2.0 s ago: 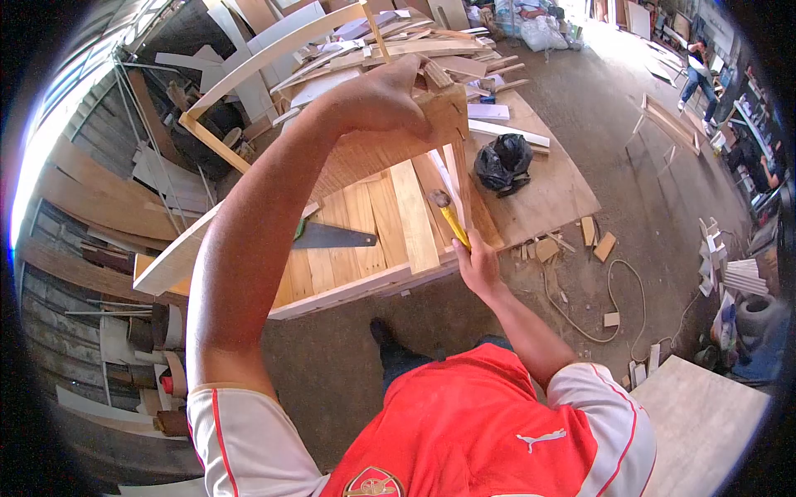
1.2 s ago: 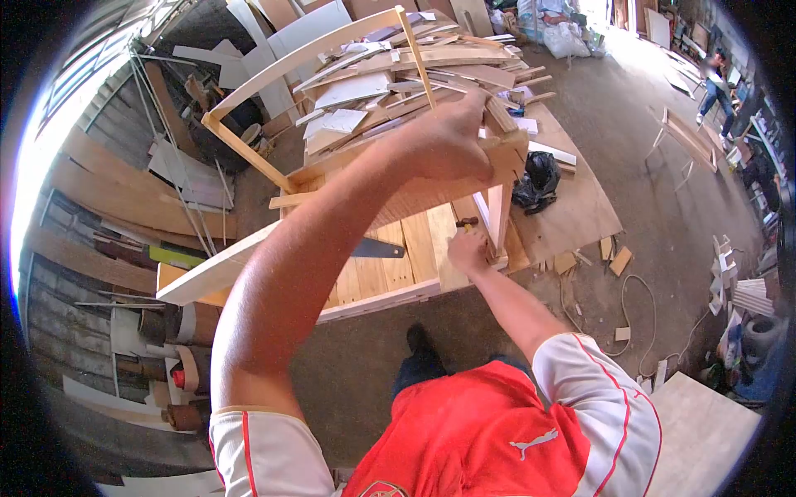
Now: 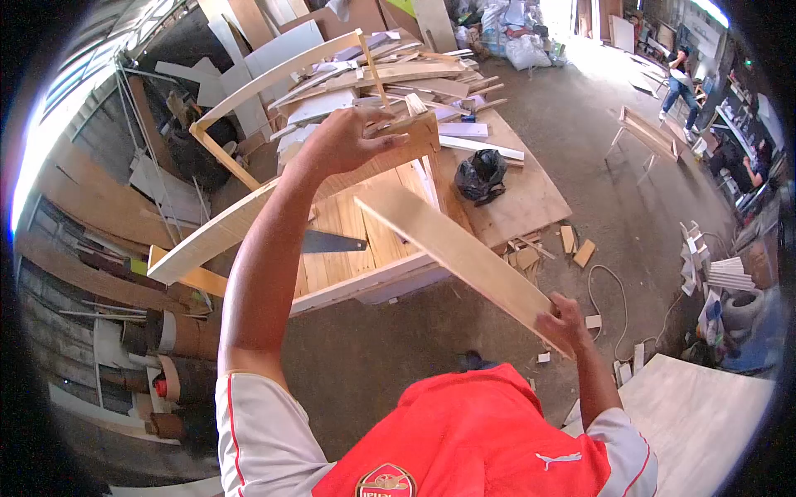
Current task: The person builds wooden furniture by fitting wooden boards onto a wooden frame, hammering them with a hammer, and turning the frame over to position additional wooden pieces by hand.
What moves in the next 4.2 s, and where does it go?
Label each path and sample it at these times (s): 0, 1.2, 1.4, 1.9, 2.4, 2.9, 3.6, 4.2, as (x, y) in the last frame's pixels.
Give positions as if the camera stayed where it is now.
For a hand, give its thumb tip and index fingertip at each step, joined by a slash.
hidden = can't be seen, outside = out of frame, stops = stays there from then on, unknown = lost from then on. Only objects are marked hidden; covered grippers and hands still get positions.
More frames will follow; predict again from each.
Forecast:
bare light wooden plank: (463, 258) (426, 74) (427, 71) (416, 55) (382, 61) (375, 56) (376, 58) (367, 49)
left hand: (400, 143)/(389, 117) (410, 108)/(404, 106) (409, 107)/(405, 106) (410, 95)/(405, 92) (374, 67)/(386, 84) (384, 69)/(400, 84) (390, 66)/(400, 81) (399, 67)/(382, 73)
right hand: (537, 316)/(552, 312) (448, 76)/(435, 82) (445, 74)/(432, 79) (437, 62)/(430, 74) (391, 59)/(390, 60) (377, 47)/(380, 44) (377, 51)/(379, 48) (373, 40)/(374, 37)

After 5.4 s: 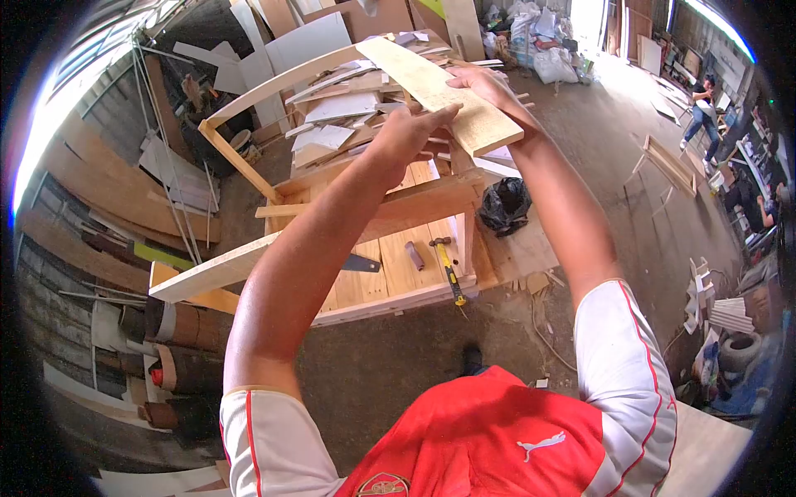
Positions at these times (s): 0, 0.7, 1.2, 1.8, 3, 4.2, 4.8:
bare light wooden plank: (438, 92) (467, 111) (510, 127) (485, 162) (460, 185) (478, 227) (478, 227)
wide pinkish-white board: (491, 149) (491, 149) (491, 149) (491, 149) (464, 149) (460, 95) (434, 92)
left hand: (453, 106)/(455, 124) (467, 113)/(460, 140) (526, 156)/(488, 114) (516, 210)/(498, 201) (492, 243)/(472, 237) (449, 87)/(431, 95) (453, 103)/(456, 119)
right hand: (452, 85)/(435, 80) (476, 99)/(462, 96) (517, 108)/(500, 87) (492, 194)/(489, 182) (506, 163)/(505, 144) (499, 117)/(496, 126) (466, 105)/(458, 113)

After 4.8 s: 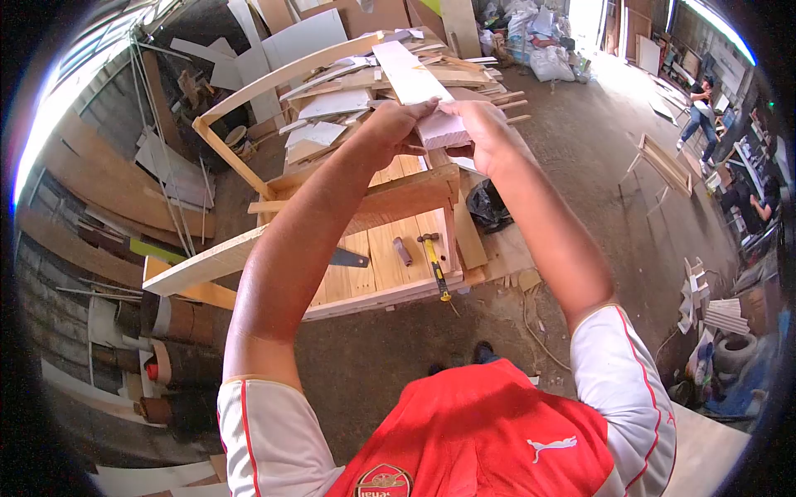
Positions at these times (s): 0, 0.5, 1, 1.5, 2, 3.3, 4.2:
wide pinkish-white board: (417, 89) (417, 94) (423, 95) (422, 94) (471, 123) (464, 177) (482, 147)
narrow white board: (488, 165) (488, 165) (488, 165) (488, 165) (488, 165) (488, 164) (483, 136)
left hand: (433, 100)/(437, 116) (423, 98)/(430, 115) (422, 100)/(427, 122) (418, 96)/(422, 116) (482, 140)/(456, 151) (481, 211)/(481, 221) (494, 173)/(491, 182)
right hand: (444, 102)/(438, 110) (448, 128)/(435, 128) (450, 101)/(438, 106) (445, 107)/(437, 107) (481, 154)/(473, 153) (505, 175)/(505, 162) (500, 153)/(506, 145)

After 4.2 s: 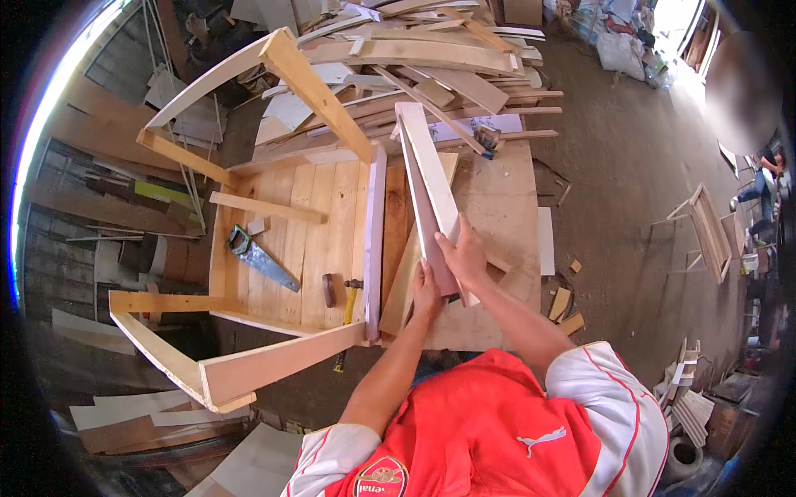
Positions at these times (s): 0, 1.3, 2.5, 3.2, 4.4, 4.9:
wide pinkish-white board: (425, 211) (399, 222) (271, 374) stops
narrow white board: (435, 193) (405, 214) (228, 454) (156, 356) (174, 332) (141, 365)
left hand: (426, 260)/(429, 258) (412, 274)/(420, 272) (277, 439)/(313, 434) (219, 436)/(163, 389) (214, 426)/(198, 367) (197, 360)/(215, 315)
right hand: (442, 235)/(464, 215) (408, 237)/(431, 222) (306, 377)/(282, 370) (215, 280)/(183, 265) (242, 255)/(216, 242) (225, 262)/(203, 240)

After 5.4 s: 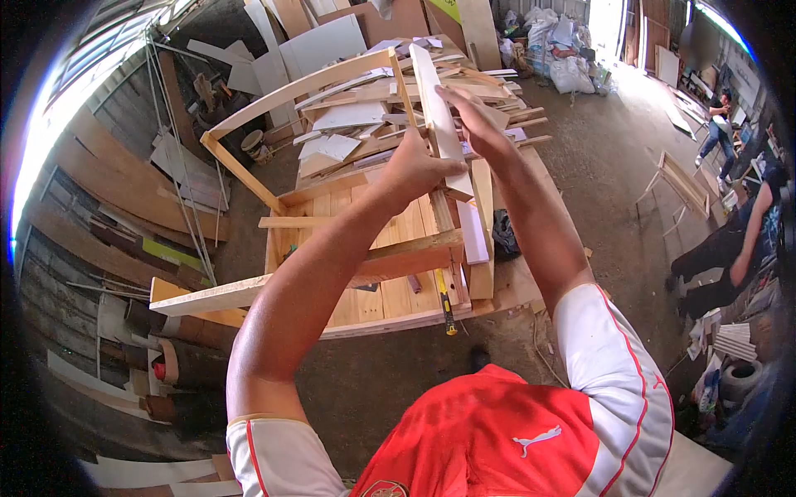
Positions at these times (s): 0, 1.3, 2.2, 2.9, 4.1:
yellow-handled hammer: (444, 296) (444, 296) (432, 306) (424, 356) (472, 365)
narrow white board: (439, 122) (497, 220) (489, 266) stops
left hand: (467, 167)/(453, 147) (464, 246)/(442, 195) (476, 230)/(440, 213) (445, 261)/(443, 198) (439, 265)/(446, 209)
right hand: (438, 91)/(434, 92) (488, 225)/(500, 209) (425, 306)/(435, 311) (431, 367)/(436, 360) (467, 328)/(470, 322)

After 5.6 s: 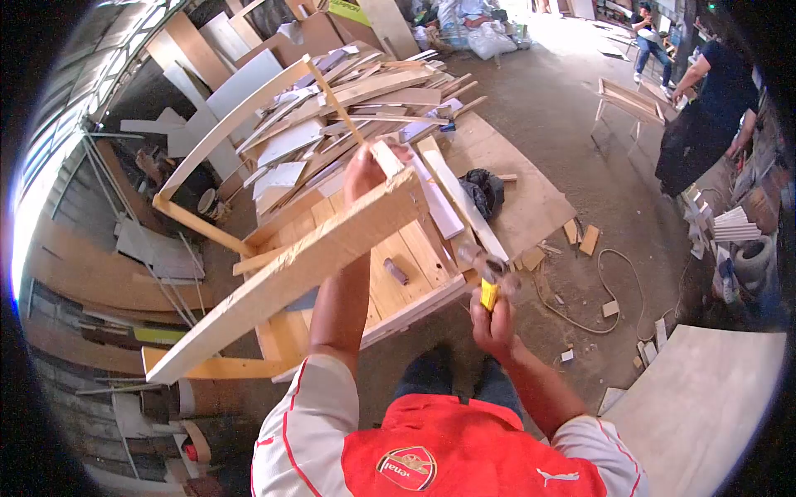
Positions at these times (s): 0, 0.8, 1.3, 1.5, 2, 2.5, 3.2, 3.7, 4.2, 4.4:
yellow-handled hammer: (489, 290) (520, 302) (513, 287) (498, 286) (491, 250) (473, 266) (468, 260) (463, 246) (452, 234) (507, 287)
left hand: (359, 153)/(390, 147) (291, 168)/(352, 183) (297, 164)/(353, 178) (296, 174)/(347, 187) (398, 180)/(392, 142) (387, 214)/(386, 155) (381, 202)/(387, 159) (391, 203)/(392, 156) (382, 210)/(395, 168) (384, 210)/(390, 165)
right hand: (479, 304)/(480, 300) (494, 316)/(495, 305) (488, 304)/(486, 294) (478, 302)/(479, 292) (474, 273)/(469, 263) (457, 283)/(458, 271) (450, 270)/(463, 258) (451, 251)/(459, 238) (448, 247)/(451, 240) (471, 276)/(473, 262)

